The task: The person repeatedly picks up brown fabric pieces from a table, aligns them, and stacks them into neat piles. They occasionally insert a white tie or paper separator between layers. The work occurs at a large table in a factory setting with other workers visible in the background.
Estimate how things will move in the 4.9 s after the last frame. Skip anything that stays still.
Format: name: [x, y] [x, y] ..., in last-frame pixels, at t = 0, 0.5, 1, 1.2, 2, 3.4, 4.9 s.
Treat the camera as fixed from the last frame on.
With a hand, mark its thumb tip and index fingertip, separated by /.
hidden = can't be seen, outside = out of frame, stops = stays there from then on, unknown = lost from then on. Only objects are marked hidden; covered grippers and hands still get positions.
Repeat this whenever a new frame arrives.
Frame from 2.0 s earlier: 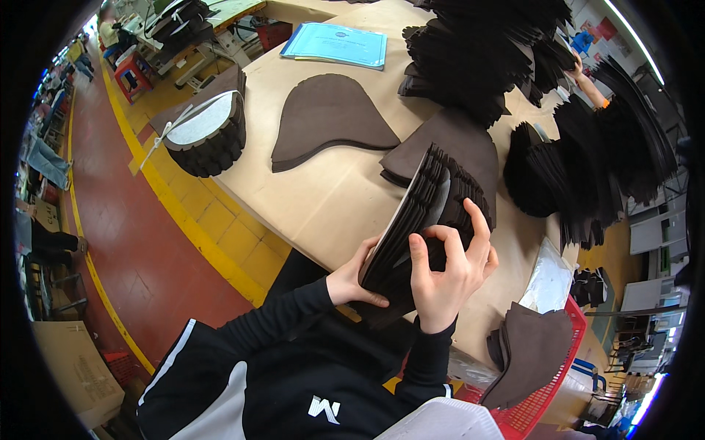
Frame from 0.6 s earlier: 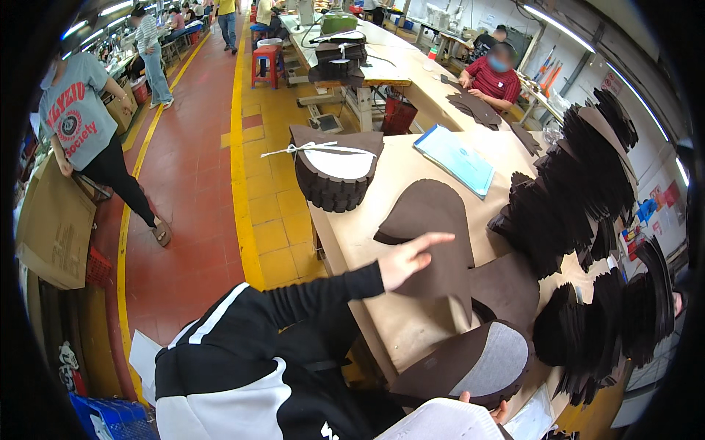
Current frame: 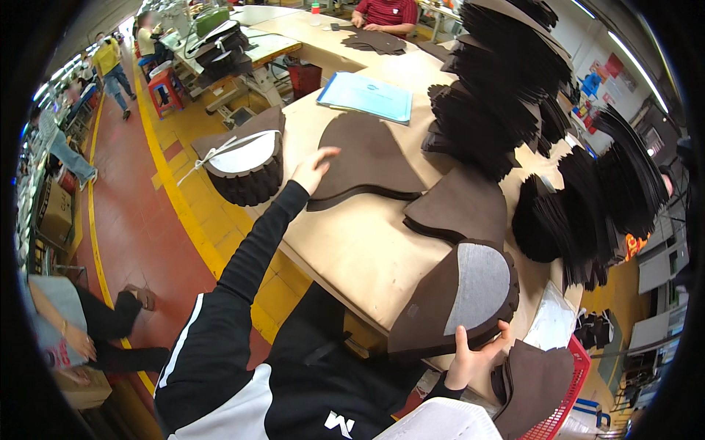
stack of brown fabric pieces: [457, 299] [460, 298] [417, 252] [394, 260] [370, 291] [343, 224] [343, 224]
stack of brown fabric pieces: [460, 209] [460, 209] [460, 209] [460, 209] [460, 209] [474, 215] [478, 256]
left hand: [331, 165]/[340, 149] [354, 228]/[366, 217] [385, 280]/[383, 243] [350, 271]/[364, 236] [346, 272]/[348, 250] [424, 235]/[458, 191] [461, 220]/[461, 202]
right hand: [461, 331]/[501, 321] [453, 329]/[495, 322] [415, 281]/[436, 254] [429, 260]/[455, 239] [415, 291]/[431, 279] [477, 256]/[510, 235] [500, 252]/[517, 248]

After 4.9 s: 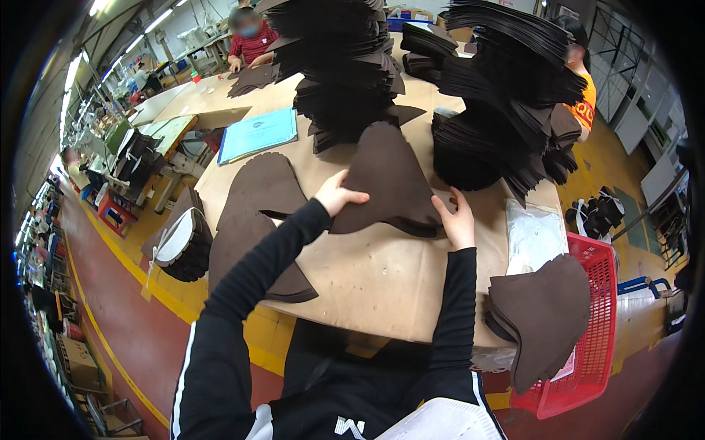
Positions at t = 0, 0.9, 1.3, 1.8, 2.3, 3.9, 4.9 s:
stack of brown fabric pieces: [412, 218] [407, 272] [403, 269] [413, 287] [409, 283] [366, 255] [377, 260]
thin stack of brown fabric pieces: [383, 181] [354, 175] stops
left hand: [366, 197]/[363, 180] [363, 282]/[359, 237] [359, 279]/[356, 232] [365, 294]/[359, 270] [335, 347]/[382, 310] [368, 325]/[355, 273] [368, 333]/[352, 276]
right hand: [430, 201]/[452, 188] [438, 297]/[466, 261] [425, 299]/[450, 266] [446, 300]/[457, 278] [440, 268]/[444, 239] [390, 257]/[404, 229] [395, 265]/[395, 250]

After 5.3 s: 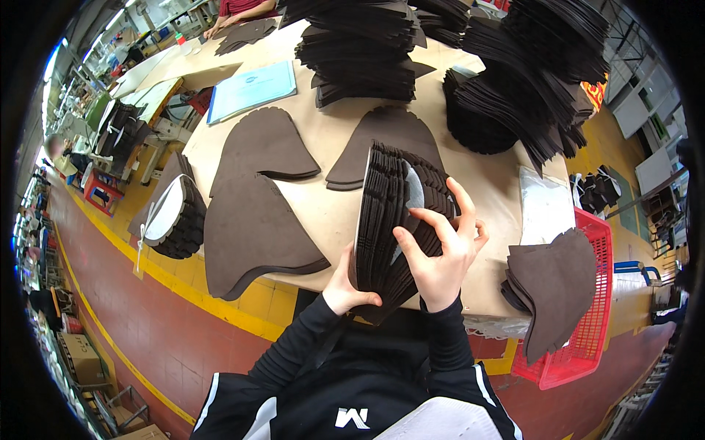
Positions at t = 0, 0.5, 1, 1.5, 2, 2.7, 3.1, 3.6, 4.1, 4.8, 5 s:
stack of brown fabric pieces: [397, 220] [397, 220] [397, 220] [396, 221] [395, 220] [395, 221] [401, 219] [450, 242] [459, 247] [476, 245] [470, 237]
brown fabric piece: hidden hidden hidden hidden hidden hidden hidden [376, 192] [410, 106] [393, 145] [393, 145]
left hand: [383, 306]/[363, 237] [384, 307]/[363, 237] [385, 306]/[363, 236] [386, 306]/[363, 235] [388, 303]/[365, 234] [389, 304]/[365, 236] [392, 304]/[364, 233] [357, 263]/[352, 236] [362, 113]/[386, 128] [436, 252]/[438, 209] [420, 254]/[411, 209]
right hand: [413, 232]/[418, 215] [410, 232]/[414, 215] [400, 231]/[409, 218] [393, 229]/[406, 223] [399, 227]/[400, 217] [379, 228]/[401, 216] [389, 239]/[411, 206] [467, 280]/[500, 261] [476, 288]/[509, 268] [507, 291]/[540, 254] [494, 280]/[530, 235]

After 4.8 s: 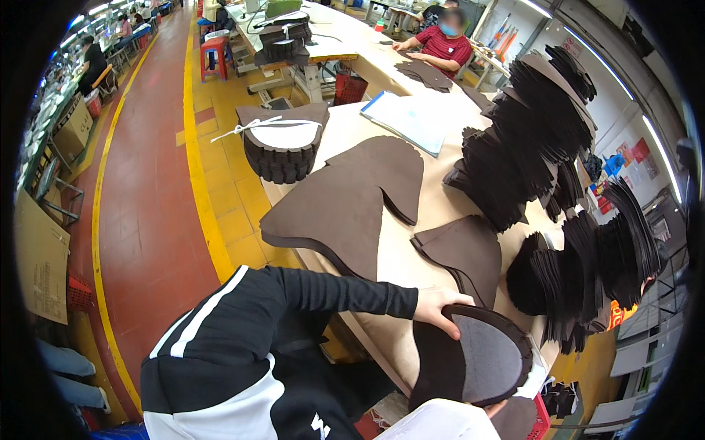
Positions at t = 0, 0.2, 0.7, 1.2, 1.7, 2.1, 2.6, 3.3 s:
stack of brown fabric pieces: [471, 357] [475, 349] [463, 364] [417, 225] [330, 222] [321, 261] [431, 298] [405, 307]
left hand: [451, 341]/[472, 315] [443, 333]/[461, 300] [421, 353]/[437, 323] [377, 200]/[364, 170] [294, 206]/[289, 194] [280, 253]/[292, 253] [358, 292]/[402, 233] [371, 285]/[395, 260]
right hand: [462, 406]/[500, 398] [461, 392]/[505, 381] [448, 398]/[464, 396] [464, 277]/[471, 266] [368, 254]/[386, 244] [356, 294]/[360, 290] [412, 364]/[463, 338] [411, 344]/[448, 332]

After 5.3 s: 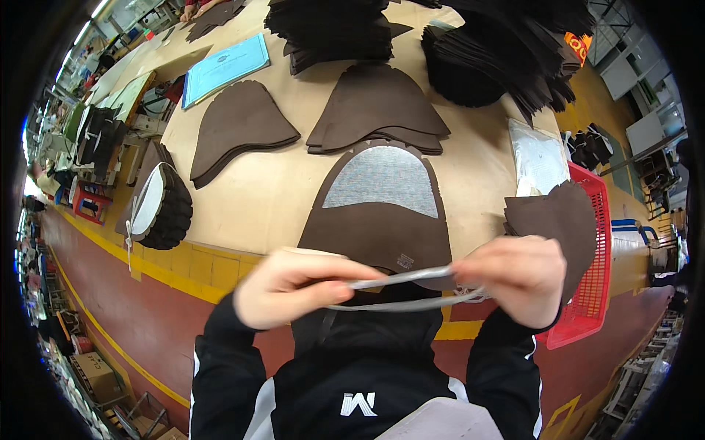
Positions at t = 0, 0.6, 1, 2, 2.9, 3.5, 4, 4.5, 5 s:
stack of brown fabric pieces: [377, 214] [376, 212] [374, 280] [390, 236] [371, 206] stops
white fabric tie: [399, 277] [376, 213] [372, 289] [358, 271] [287, 216] [307, 183] [301, 208] [299, 207] [308, 210]
left hand: [339, 291]/[362, 271] [303, 214]/[313, 216] [304, 271]/[309, 267] [309, 244]/[323, 228] [250, 205]/[251, 192] [311, 176]/[324, 176] [299, 204]/[311, 199] [303, 207]/[312, 206] [300, 193]/[309, 197]
right hand: [471, 262]/[465, 251] [451, 227]/[441, 226] [437, 298]/[424, 292] [454, 228]/[447, 216] [487, 190]/[495, 197] [296, 219]/[303, 230] [286, 174]/[286, 187] [312, 205]/[307, 194] [300, 233]/[312, 241]

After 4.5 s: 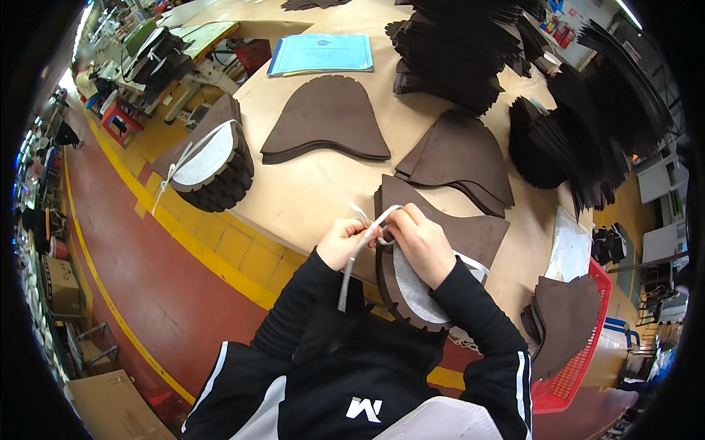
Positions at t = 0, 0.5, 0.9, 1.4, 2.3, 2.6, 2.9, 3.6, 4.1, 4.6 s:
stack of brown fabric pieces: [436, 251] [436, 251] [436, 251] [436, 251] [436, 251] [436, 251] [436, 251] [439, 253] [445, 251] [394, 269]
white fabric tie: [372, 229] [381, 234] [381, 239] [377, 222] [386, 234] [377, 239] [374, 236] [410, 240] [378, 259] [261, 240]
left hand: [374, 229]/[380, 231] [372, 214]/[376, 220] [373, 215]/[376, 217] [370, 223]/[379, 230] [376, 239]/[371, 237] [366, 238]/[378, 242] [364, 233]/[366, 232] [392, 229]/[373, 211] [370, 257]/[358, 202] [377, 299]/[392, 229]
right hand: [389, 233]/[389, 221] [377, 257]/[382, 267] [378, 287]/[396, 289] [378, 173]/[372, 172] [391, 240]/[394, 238] [387, 248]/[389, 239] [392, 254]/[398, 253] [506, 261]/[500, 248] [500, 262]/[506, 242] [453, 277]/[460, 231]

